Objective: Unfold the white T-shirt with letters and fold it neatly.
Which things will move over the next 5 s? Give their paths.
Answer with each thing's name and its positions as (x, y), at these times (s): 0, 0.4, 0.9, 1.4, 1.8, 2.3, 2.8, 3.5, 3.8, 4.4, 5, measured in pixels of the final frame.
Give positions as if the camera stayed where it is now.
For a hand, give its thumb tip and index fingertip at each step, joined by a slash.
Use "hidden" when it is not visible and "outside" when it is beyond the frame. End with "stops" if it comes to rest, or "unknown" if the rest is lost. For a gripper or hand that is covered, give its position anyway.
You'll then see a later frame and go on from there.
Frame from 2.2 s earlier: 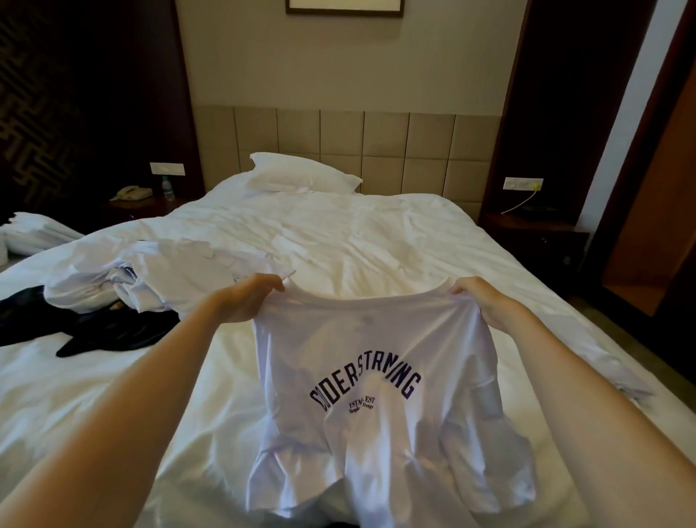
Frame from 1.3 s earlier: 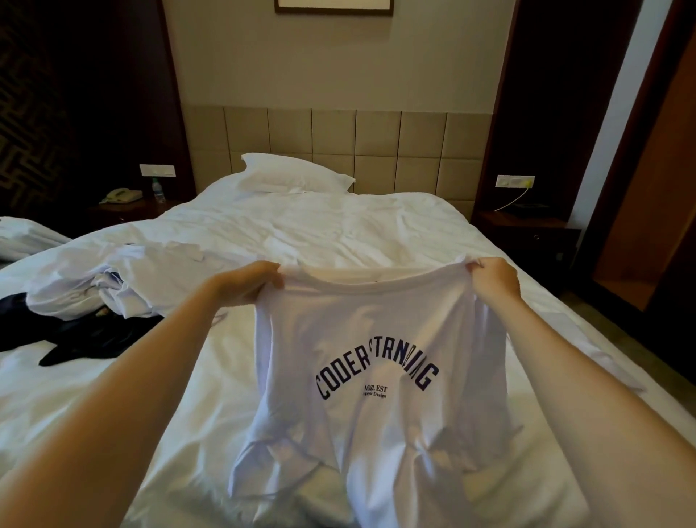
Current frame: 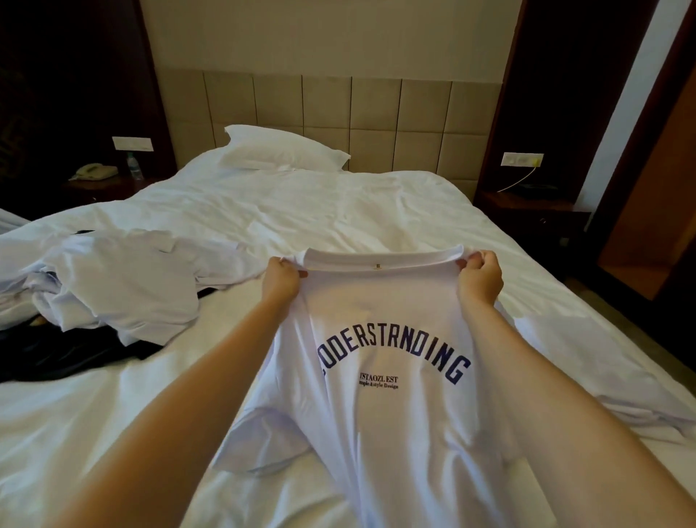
white T-shirt with dark lettering: (386, 419) (372, 368) (361, 350) (361, 352) (369, 354) (368, 349) (364, 348) (359, 353) (359, 353) (376, 359) (372, 351)
left hand: (283, 263)/(289, 263) (303, 262)/(302, 265) (321, 272)/(310, 259) (320, 282)/(314, 271) (413, 291)/(408, 289) (472, 303)/(468, 308) (514, 298)/(505, 304) (516, 316)/(508, 320) (506, 329)/(509, 312) (339, 299)/(338, 289) (255, 336)/(255, 341)
right hand: (484, 257)/(472, 258) (417, 288)/(414, 266) (387, 281)/(396, 271) (402, 288)/(404, 285) (452, 313)/(463, 319) (483, 288)/(483, 296) (523, 268)/(530, 267) (521, 306)/(525, 308) (529, 298)/(534, 286) (402, 287)/(399, 281) (273, 332)/(279, 314)

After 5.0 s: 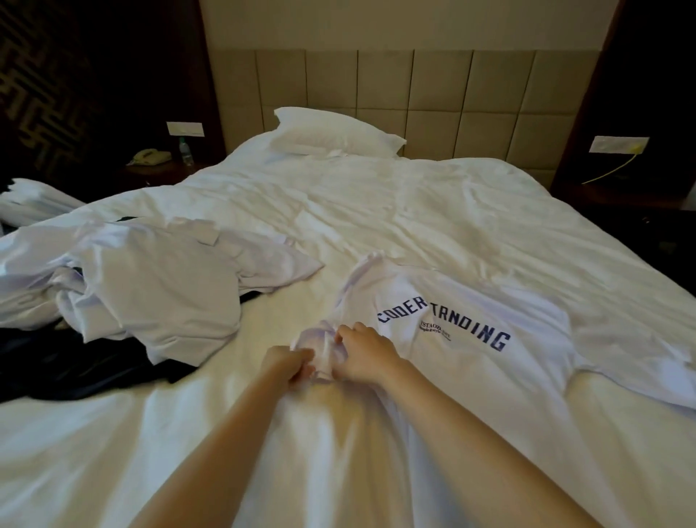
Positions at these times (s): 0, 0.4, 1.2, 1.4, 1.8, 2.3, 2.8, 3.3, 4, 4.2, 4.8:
white T-shirt with dark lettering: (462, 397) (459, 402) (454, 392) (445, 391) (453, 391) (444, 385) (428, 379) (429, 375) (436, 379) (437, 398) (459, 435)
left hand: (308, 361)/(308, 368) (260, 307)/(283, 291) (259, 307)/(247, 309) (215, 272)/(214, 285) (239, 321)/(217, 305) (303, 283)/(303, 269) (369, 268)/(360, 260) (361, 252)/(362, 259) (379, 302)/(369, 286) (381, 342)/(359, 318) (410, 443)/(411, 466)
right hand: (332, 361)/(338, 335) (329, 345)/(329, 345) (338, 340)/(332, 327) (319, 332)/(315, 317) (308, 349)/(306, 325) (438, 290)/(424, 289) (473, 293)/(481, 293) (489, 275)/(489, 277) (449, 318)/(453, 304) (448, 353)/(450, 336) (562, 480)/(594, 471)

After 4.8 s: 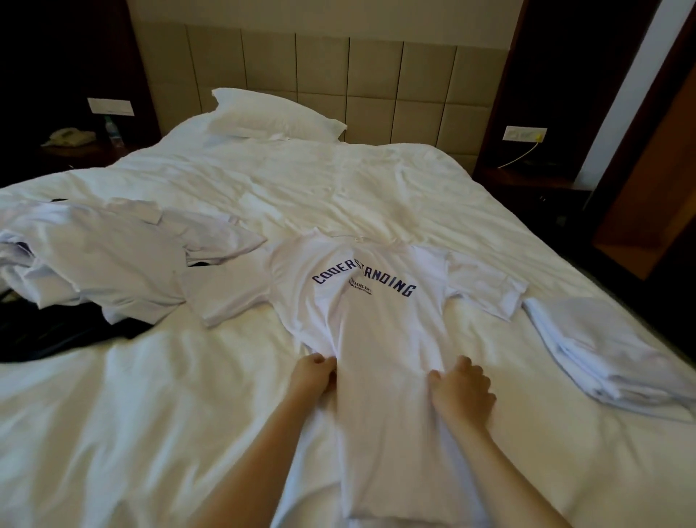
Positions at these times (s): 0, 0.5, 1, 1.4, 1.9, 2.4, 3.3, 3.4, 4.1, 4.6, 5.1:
white T-shirt with dark lettering: (372, 354) (372, 354) (369, 356) (360, 357) (358, 357) (358, 360) (359, 368) (359, 367) (354, 370) (354, 370) (349, 354)
left hand: (334, 361)/(333, 374) (321, 387)/(319, 394) (283, 454)/(276, 452) (240, 476)/(240, 481) (193, 479)/(186, 483) (179, 492)/(169, 496) outside outside (168, 405)/(149, 391) (210, 322)/(206, 336) (238, 234)/(224, 229)
right hand: (436, 370)/(459, 364) (459, 415)/(469, 435) (480, 456)/(475, 464) (480, 473)/(485, 490) (539, 507)/(537, 508) outside outside outside (427, 407)/(424, 391) (343, 328)/(339, 322) (322, 289)/(317, 283)

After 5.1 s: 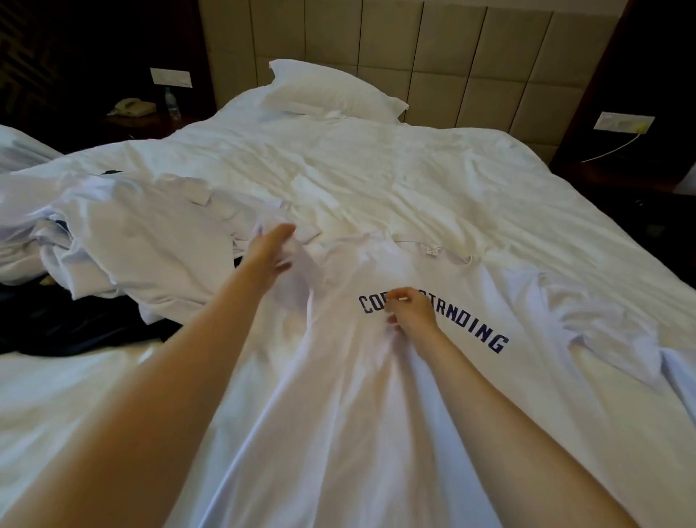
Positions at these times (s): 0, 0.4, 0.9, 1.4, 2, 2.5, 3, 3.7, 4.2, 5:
white T-shirt with dark lettering: (408, 381) (422, 380) (439, 387) (430, 378) (454, 375) (447, 365) (450, 355) (471, 383) (481, 409) (516, 455)
left hand: (294, 228)/(278, 221) (450, 222)/(427, 209) (505, 317)/(494, 311) (488, 317)/(484, 298) (612, 333)/(605, 313) (506, 287)/(498, 284) (531, 261)/(521, 259) (539, 309)/(528, 294) (485, 405)/(467, 401) outside
right hand: (388, 305)/(383, 297) (461, 222)/(435, 236) (486, 300)/(487, 308) (510, 282)/(507, 284) (628, 323)/(629, 326) (619, 311)/(619, 317) (663, 321)/(662, 315) (640, 347)/(654, 326) (578, 442)/(550, 415) outside/(634, 526)

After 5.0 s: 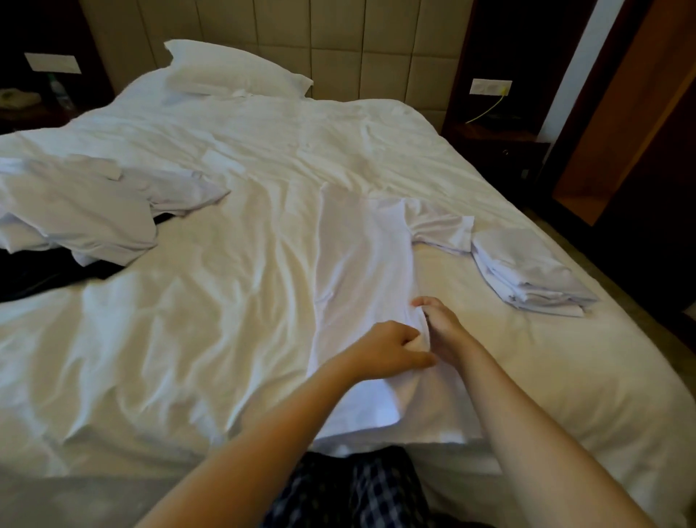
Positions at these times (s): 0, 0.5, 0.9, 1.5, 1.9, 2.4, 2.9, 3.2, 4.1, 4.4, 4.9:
white T-shirt with dark lettering: (370, 305) (377, 307) (380, 310) (383, 312) (369, 316) (369, 317) (370, 313) (370, 313) (373, 288) stops
left hand: (434, 354)/(407, 361) (472, 383)/(464, 386) (434, 384)/(434, 381) (360, 377)/(329, 379) (307, 414)/(301, 409) (301, 448)/(288, 402) (323, 314)/(316, 280) (354, 285)/(353, 260) (376, 248)/(384, 227) (368, 211)/(370, 209) (352, 233)/(342, 223)
right hand: (419, 312)/(410, 307) (463, 376)/(463, 370) (469, 394)/(465, 396) (448, 394)/(447, 397) (416, 429)/(429, 424) (441, 427)/(455, 427) (433, 331)/(447, 318) (432, 293)/(440, 295) (429, 218)/(422, 220) (408, 204)/(413, 208) (371, 215)/(375, 199)

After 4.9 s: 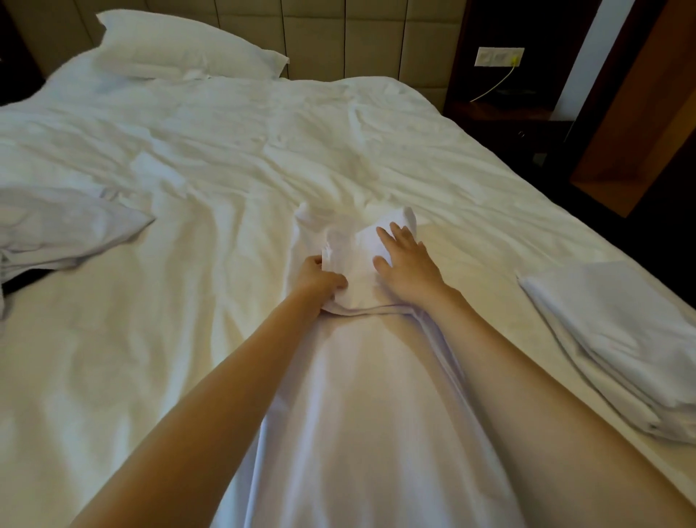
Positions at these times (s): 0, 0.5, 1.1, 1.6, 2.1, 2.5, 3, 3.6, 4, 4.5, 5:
white T-shirt with dark lettering: (375, 359) (370, 359) (370, 351) (379, 438) (380, 481) (378, 468) (362, 388) (368, 411) (367, 415) (367, 442) (367, 443)
left hand: (346, 283)/(329, 264) (332, 252)/(288, 208) (329, 229)/(315, 218) (327, 369)/(306, 358) (242, 433)/(305, 448) (310, 340)/(294, 361) (280, 256)/(276, 259) (297, 370)/(278, 353) (289, 488)/(276, 426) outside outside
right hand: (375, 254)/(379, 225) (399, 246)/(430, 228) (388, 245)/(398, 239) (417, 347)/(433, 348) (486, 396)/(438, 380) (420, 355)/(428, 360) (405, 274)/(409, 274) (424, 368)/(434, 352) (463, 473)/(472, 424) outside outside

